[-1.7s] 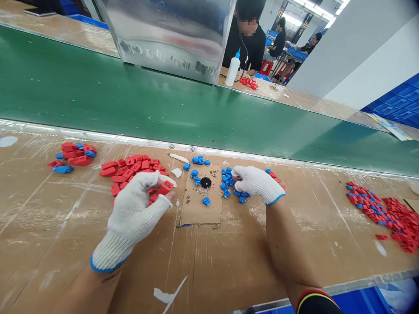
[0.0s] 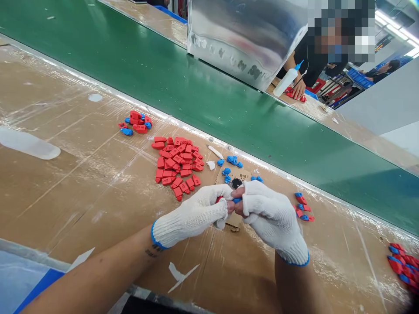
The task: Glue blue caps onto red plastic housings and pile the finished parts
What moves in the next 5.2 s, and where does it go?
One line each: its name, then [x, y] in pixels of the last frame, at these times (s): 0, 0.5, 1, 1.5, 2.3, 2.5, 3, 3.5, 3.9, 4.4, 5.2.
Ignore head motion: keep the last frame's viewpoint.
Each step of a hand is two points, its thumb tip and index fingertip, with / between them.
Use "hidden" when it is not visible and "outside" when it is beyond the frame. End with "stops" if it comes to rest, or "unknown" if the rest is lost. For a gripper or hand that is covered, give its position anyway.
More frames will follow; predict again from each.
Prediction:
red plastic housing: [220, 200] [192, 156] [198, 153] [199, 154] [202, 156] [218, 176] [228, 197] [231, 202] [229, 203] [232, 216] [389, 211]
blue plastic cap: [237, 201] [241, 183] [239, 184] [243, 183] [248, 180] [263, 183] [262, 199] [246, 199] [239, 201] [243, 217] [395, 212]
left hand: [245, 203]/[228, 211] [199, 156]/[201, 150] [201, 158]/[202, 160] [201, 158]/[202, 161] [206, 163]/[208, 162] [219, 184]/[221, 182] [231, 205]/[230, 198] [227, 194]/[229, 216] [225, 193]/[230, 213] [236, 202]/[233, 223] [192, 183]/[197, 176]
right hand: [240, 202]/[240, 213] [250, 184]/[247, 192] [248, 187]/[243, 190] [248, 183]/[247, 182] [253, 183]/[257, 182] [263, 185]/[279, 184] [256, 201]/[281, 207] [245, 202]/[263, 207] [239, 201]/[247, 209] [221, 221]/[230, 225] [401, 195]/[401, 205]

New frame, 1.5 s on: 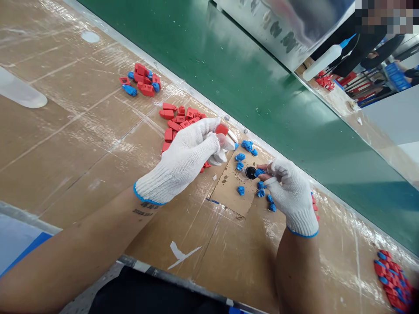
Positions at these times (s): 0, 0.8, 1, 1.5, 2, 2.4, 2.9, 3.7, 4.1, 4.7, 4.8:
red plastic housing: [221, 130] [224, 134] [240, 161] [250, 188] [253, 194] [252, 195] [257, 212] outside [409, 207] outside [414, 214]
blue plastic cap: [259, 173] [267, 172] [291, 178] [301, 199] [277, 195] [265, 195] [271, 215] outside outside outside outside
left hand: [223, 137]/[224, 140] [229, 143]/[232, 142] [241, 171]/[244, 169] [252, 198]/[252, 189] [253, 185]/[246, 208] [249, 183]/[246, 205] [265, 196]/[249, 216] [203, 164]/[207, 157] [199, 159]/[201, 152] stops
right hand: [265, 174]/[264, 173] [272, 175]/[279, 175] [290, 180]/[314, 182] [291, 199]/[331, 214] [273, 198]/[303, 209] [266, 195]/[279, 207] [251, 220]/[257, 223] outside outside/[408, 204] outside outside

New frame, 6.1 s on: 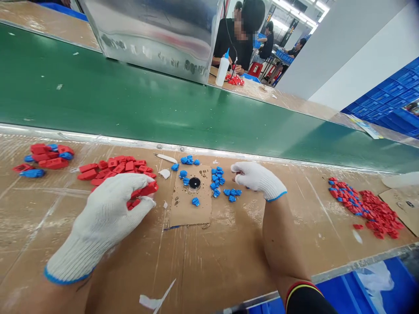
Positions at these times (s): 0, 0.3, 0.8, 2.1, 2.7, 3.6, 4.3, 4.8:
red plastic housing: [148, 188] [150, 189] [150, 189] [145, 184] [143, 180] [138, 173] [140, 175] [141, 175]
blue plastic cap: hidden hidden hidden hidden [177, 208] [198, 181] [197, 182] [193, 182]
left hand: [144, 190]/[150, 183] [146, 189]/[151, 188] [145, 190]/[153, 190] [142, 188]/[147, 179] [178, 201]/[183, 212] [142, 172]/[140, 171] [147, 176]/[141, 182] [148, 177]/[143, 181]
right hand: [241, 178]/[244, 176] [226, 173]/[221, 170] [224, 173]/[223, 172] [232, 185]/[235, 181] [165, 214]/[180, 215] [206, 181]/[203, 186] [204, 180]/[201, 186] [199, 180]/[199, 188]

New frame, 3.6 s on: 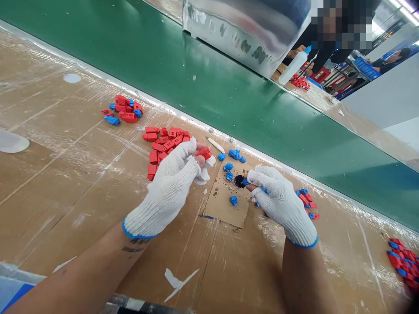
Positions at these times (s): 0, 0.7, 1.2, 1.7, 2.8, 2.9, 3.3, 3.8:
red plastic housing: [204, 154] [205, 157] [206, 157] [206, 157] [235, 187] [238, 194] [241, 203] [238, 202]
blue plastic cap: [245, 181] [243, 182] [241, 181] [243, 180] [281, 183] [282, 189] [269, 205] [258, 203]
left hand: [210, 154]/[205, 152] [212, 160]/[203, 163] [211, 161]/[208, 164] [210, 160]/[209, 160] [235, 193]/[237, 196] [240, 198]/[240, 202] [241, 211]/[240, 206] [237, 210]/[232, 202]
right hand: [255, 185]/[251, 190] [253, 183]/[248, 189] [248, 181]/[246, 189] [252, 183]/[248, 189] [283, 187]/[275, 178] [283, 192]/[274, 183] [270, 204]/[262, 198] [257, 205]/[252, 201]

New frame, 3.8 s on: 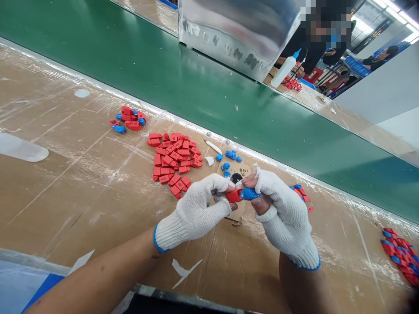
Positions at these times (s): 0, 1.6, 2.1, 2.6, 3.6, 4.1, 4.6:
red plastic housing: [234, 195] [410, 209] [391, 202] hidden hidden hidden hidden
blue plastic cap: [249, 194] outside [404, 200] hidden hidden hidden hidden
blue plastic cap: hidden hidden hidden hidden hidden [292, 183] [250, 177]
left hand: [233, 203]/[229, 196] [170, 148]/[172, 142] unknown
right hand: [248, 195]/[244, 192] outside outside/[384, 161] [313, 187]/[321, 194] [279, 195]/[278, 195] [289, 191]/[288, 182] [257, 183]/[251, 183]

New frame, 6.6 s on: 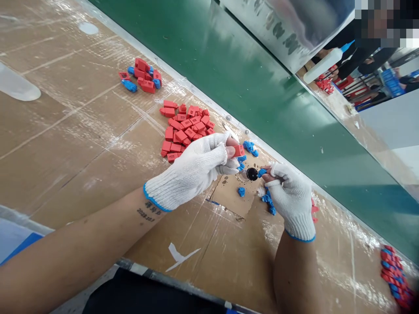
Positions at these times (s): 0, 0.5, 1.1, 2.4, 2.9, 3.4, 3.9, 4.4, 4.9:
red plastic housing: [237, 150] [236, 150] [253, 178] outside hidden hidden hidden hidden hidden
blue plastic cap: [263, 173] [258, 173] [297, 186] outside hidden hidden hidden hidden hidden
red plastic housing: hidden hidden hidden hidden hidden hidden hidden [227, 144] [238, 157]
blue plastic cap: hidden hidden hidden hidden hidden hidden hidden [280, 175] [261, 175]
left hand: [242, 147]/[235, 149] [238, 146]/[235, 150] [264, 177]/[251, 172] [234, 147]/[223, 142] [193, 136]/[192, 122] [189, 131]/[187, 127] [189, 138]/[187, 134] [229, 155]/[223, 138] [251, 161]/[236, 149]
right hand: [265, 174]/[266, 179] [262, 174]/[263, 182] [292, 189]/[310, 196] unknown

